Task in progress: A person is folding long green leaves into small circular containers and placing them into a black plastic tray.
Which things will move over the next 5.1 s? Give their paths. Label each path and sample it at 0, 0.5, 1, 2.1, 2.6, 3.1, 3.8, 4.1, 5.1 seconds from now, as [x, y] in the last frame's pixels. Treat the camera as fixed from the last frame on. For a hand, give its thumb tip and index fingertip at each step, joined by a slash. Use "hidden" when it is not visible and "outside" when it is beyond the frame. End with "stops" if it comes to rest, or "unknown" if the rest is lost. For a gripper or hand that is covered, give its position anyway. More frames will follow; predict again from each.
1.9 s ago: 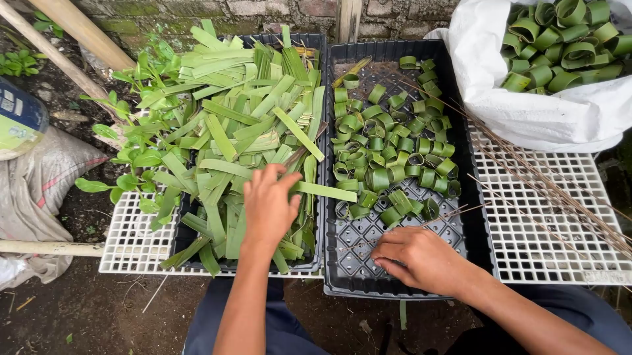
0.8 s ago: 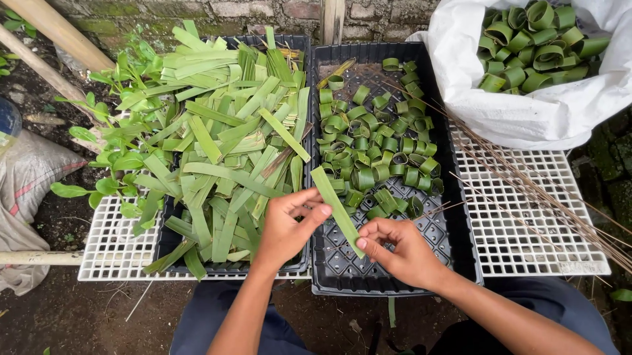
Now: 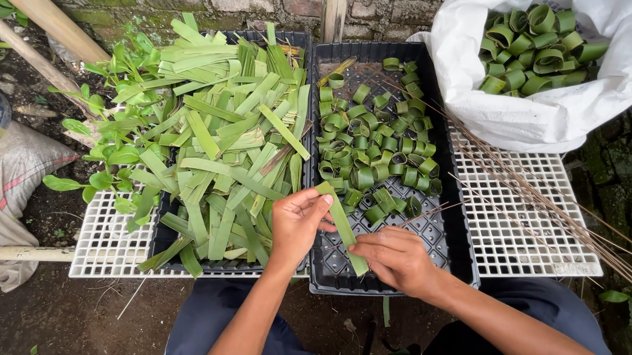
green leaf strip rolled into a ring: [342, 227] [354, 220] [371, 225] [366, 221] [365, 219] [363, 222] [367, 217] stops
left hand: [330, 200]/[329, 192] [343, 207]/[352, 202] [366, 226]/[371, 225] [364, 222]/[365, 227] [365, 226]/[367, 231] [357, 225]/[358, 223] [363, 232]/[363, 231] [367, 235]/[371, 230] [371, 234]/[378, 226]
right hand: [360, 256]/[351, 250] [358, 235]/[358, 239] [371, 224]/[365, 231] [372, 227]/[364, 229] [368, 235]/[370, 234] [370, 234]/[370, 230] [375, 233]/[376, 229] [375, 237]/[382, 222] [376, 236]/[386, 191]

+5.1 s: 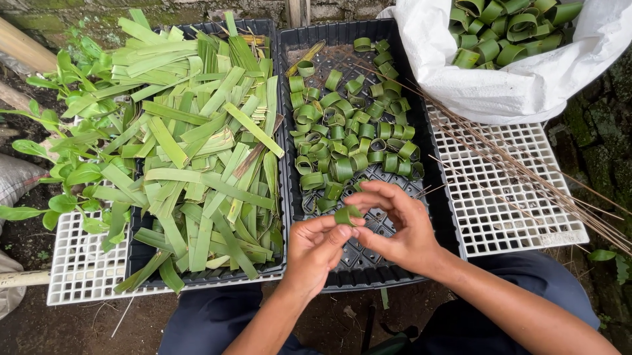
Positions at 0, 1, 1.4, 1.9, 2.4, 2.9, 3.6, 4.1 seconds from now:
thin brown stick: hidden [354, 224] [368, 220] hidden hidden hidden [359, 228] [358, 229]
right hand: [353, 232]/[359, 184] [362, 229]/[358, 221] [356, 229]/[355, 227] [358, 226]/[356, 232] [359, 220]/[358, 228] [356, 234]/[356, 235] [364, 235]/[362, 229] [363, 235]/[368, 234]

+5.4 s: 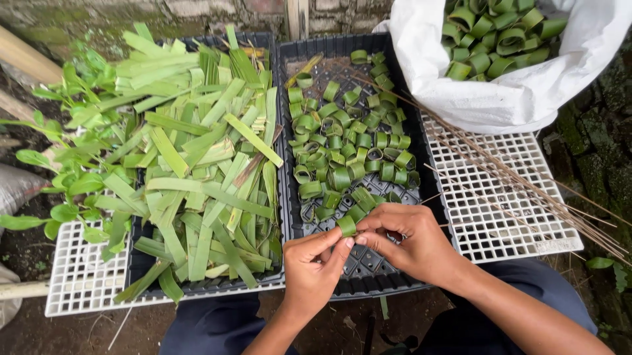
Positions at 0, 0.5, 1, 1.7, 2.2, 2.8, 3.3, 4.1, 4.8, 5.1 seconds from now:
green leaf strip rolled into a ring: [347, 226] [345, 222] [339, 230] [341, 238] [342, 238] [344, 236] [342, 237] [345, 239] [343, 232] [342, 231]
left hand: [351, 240]/[350, 227] [344, 237]/[349, 231] [341, 242]/[343, 243] [343, 245]/[348, 249] [347, 249]/[347, 255] [348, 245]/[348, 249] [344, 244]/[345, 250] [345, 247]/[347, 250] [343, 243]/[346, 241] [348, 241]/[346, 243]
right hand: [355, 243]/[353, 230] [355, 239]/[355, 236] [355, 245]/[355, 244] [356, 250]/[356, 249] [356, 251]/[355, 250] [362, 247]/[357, 245] [364, 241]/[364, 245] [357, 245]/[362, 256] [362, 239]/[361, 236] [365, 238]/[361, 237]

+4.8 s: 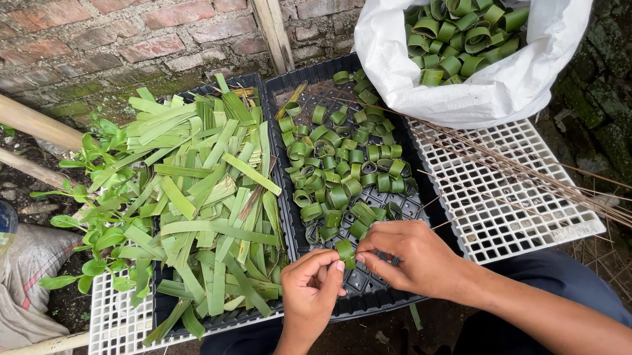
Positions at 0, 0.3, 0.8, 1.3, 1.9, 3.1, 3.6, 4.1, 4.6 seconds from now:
green leaf strip rolled into a ring: [346, 251] [345, 250] [334, 238] [333, 235] [335, 235] [314, 236] stops
thin brown stick: [355, 255] [355, 255] [349, 246] hidden hidden [369, 250] [377, 262] [372, 270] [372, 273]
pale green leaf strip: [217, 288] [217, 288] [217, 288] [217, 288] [217, 288] hidden [211, 261] [218, 255] [235, 237]
left hand: [342, 263]/[345, 261] [347, 261]/[346, 263] [337, 253]/[339, 252] [335, 251]/[334, 247] [340, 249]/[343, 246] [221, 269]/[226, 276] [211, 261]/[209, 250] [216, 257]/[218, 256] [272, 256]/[272, 262]
right hand: [357, 258]/[357, 254] [360, 256]/[357, 255] [355, 249]/[351, 243] [358, 244]/[354, 245] [359, 248]/[358, 246] [386, 245]/[383, 244] [388, 255]/[391, 264] [382, 264]/[385, 270] [380, 267]/[385, 274]

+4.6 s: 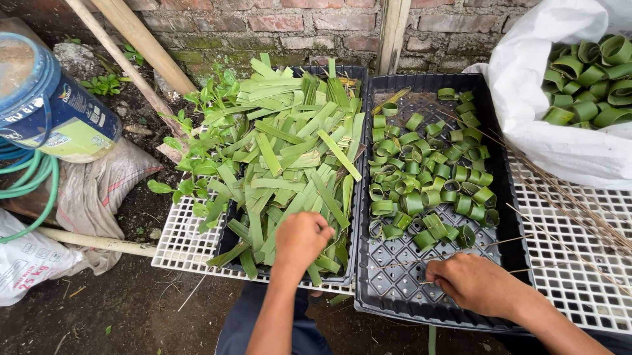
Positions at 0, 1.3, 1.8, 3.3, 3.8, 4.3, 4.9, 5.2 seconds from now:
long narrow green leaf strip: [330, 201] [311, 191] hidden hidden hidden hidden hidden hidden
wide dark green leaf strip: hidden hidden hidden hidden [303, 178] [309, 178] [335, 203] [334, 197]
left hand: [334, 231]/[332, 237] [283, 200]/[289, 198] [304, 209]/[289, 185] [326, 205]/[320, 200] [297, 204]/[291, 200] [311, 206]/[310, 199] [333, 233]/[319, 221] [324, 223]/[323, 222]
right hand: [435, 280]/[438, 288] [426, 280]/[420, 274] [426, 274]/[417, 266] [434, 284]/[429, 271] stops

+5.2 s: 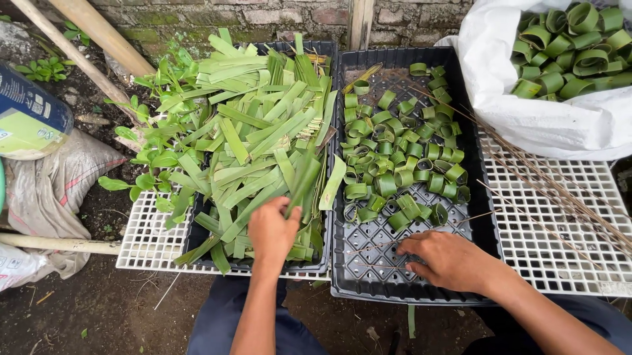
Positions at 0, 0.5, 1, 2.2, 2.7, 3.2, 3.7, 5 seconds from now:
wide dark green leaf strip: [304, 183] [294, 193] [294, 193] [294, 193] [294, 193] [294, 193] hidden hidden
wide pale green leaf strip: hidden hidden hidden [355, 230] [362, 246] [253, 159] stops
left hand: [297, 210]/[295, 209] [293, 219]/[283, 210] [283, 203]/[281, 201] [350, 219]/[348, 210] [358, 228]/[359, 220] [274, 181]/[275, 176] [292, 195]/[289, 189] [301, 203]/[291, 191]
right hand: [406, 270]/[400, 255] [404, 269]/[402, 257] [404, 271]/[400, 255] [380, 250]/[372, 229] [376, 267]/[362, 265] [366, 270]/[356, 254] [370, 275]/[361, 269] [372, 278]/[365, 270]

